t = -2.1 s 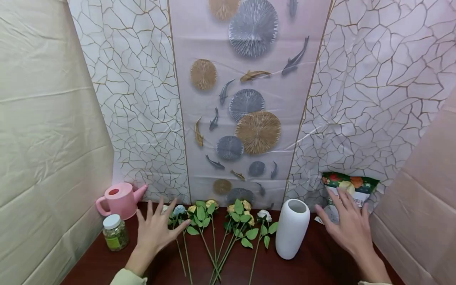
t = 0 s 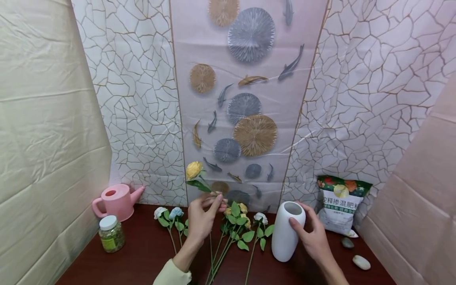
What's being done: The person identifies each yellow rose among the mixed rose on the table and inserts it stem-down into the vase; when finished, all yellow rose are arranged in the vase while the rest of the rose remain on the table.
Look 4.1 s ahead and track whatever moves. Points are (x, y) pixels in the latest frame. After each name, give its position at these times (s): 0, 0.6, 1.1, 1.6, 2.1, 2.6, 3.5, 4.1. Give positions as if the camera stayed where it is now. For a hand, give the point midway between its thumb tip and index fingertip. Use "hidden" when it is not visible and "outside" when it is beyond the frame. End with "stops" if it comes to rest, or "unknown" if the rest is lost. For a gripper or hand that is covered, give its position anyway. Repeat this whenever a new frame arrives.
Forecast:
yellow rose: (195, 170) (217, 148) (270, 156) (305, 170) (311, 185) (302, 196) (306, 199) (306, 199)
left hand: (226, 194) (256, 170) (286, 186) (299, 199) (298, 203) (294, 203) (225, 218) (214, 229)

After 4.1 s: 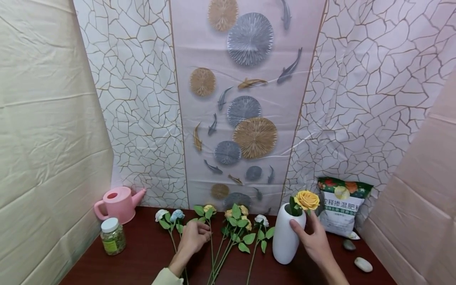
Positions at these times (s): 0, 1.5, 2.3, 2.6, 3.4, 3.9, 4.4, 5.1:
yellow rose: (209, 211) (239, 187) (256, 153) (248, 137) (292, 156) (293, 188) stops
left hand: (215, 231) (244, 229) (276, 197) (276, 179) (294, 194) (293, 201) (287, 204) (235, 221)

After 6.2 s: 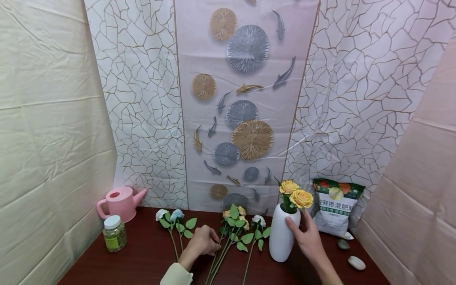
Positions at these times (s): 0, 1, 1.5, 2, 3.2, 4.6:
yellow rose: (227, 215) (219, 185) (232, 168) (243, 144) (257, 153) (274, 168)
left hand: (225, 244) (227, 218) (238, 205) (255, 183) (279, 188) (284, 195)

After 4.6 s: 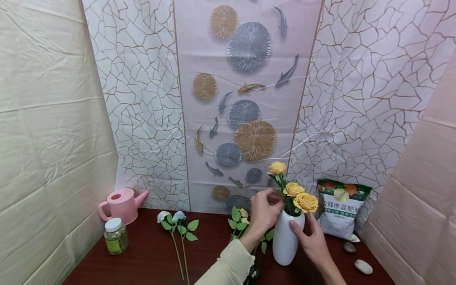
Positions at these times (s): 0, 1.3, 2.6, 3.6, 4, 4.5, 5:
yellow rose: (277, 169) (284, 177) stops
yellow rose: (243, 213) (243, 213) (243, 213) (245, 200) (240, 189) (242, 173) (252, 156)
left hand: (288, 197) (259, 214) (233, 242) (233, 230) (236, 225) (246, 214) (258, 198)

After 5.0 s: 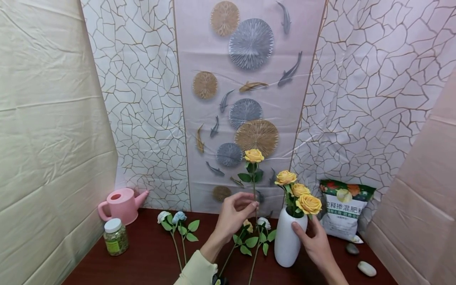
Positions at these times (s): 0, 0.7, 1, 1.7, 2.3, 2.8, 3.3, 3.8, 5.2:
yellow rose: (254, 156) (241, 139) (241, 139) (254, 152) (264, 162) (265, 165) (279, 171) stops
left hand: (260, 199) (268, 179) (269, 178) (280, 189) (286, 197) (287, 197) (291, 201) (289, 198) (264, 219)

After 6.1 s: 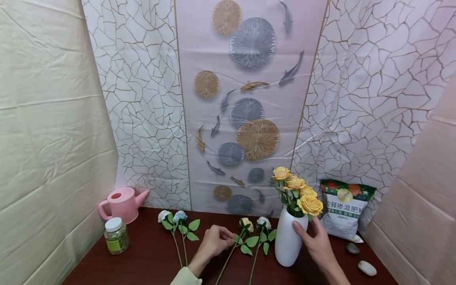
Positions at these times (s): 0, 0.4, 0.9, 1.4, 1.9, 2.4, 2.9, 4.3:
yellow rose: (247, 224) (247, 224) (246, 224) (243, 221) (244, 212) (243, 197) (239, 181) (251, 164)
left hand: (239, 239) (239, 242) (240, 246) (239, 243) (238, 235) (243, 225) (244, 207) (276, 187)

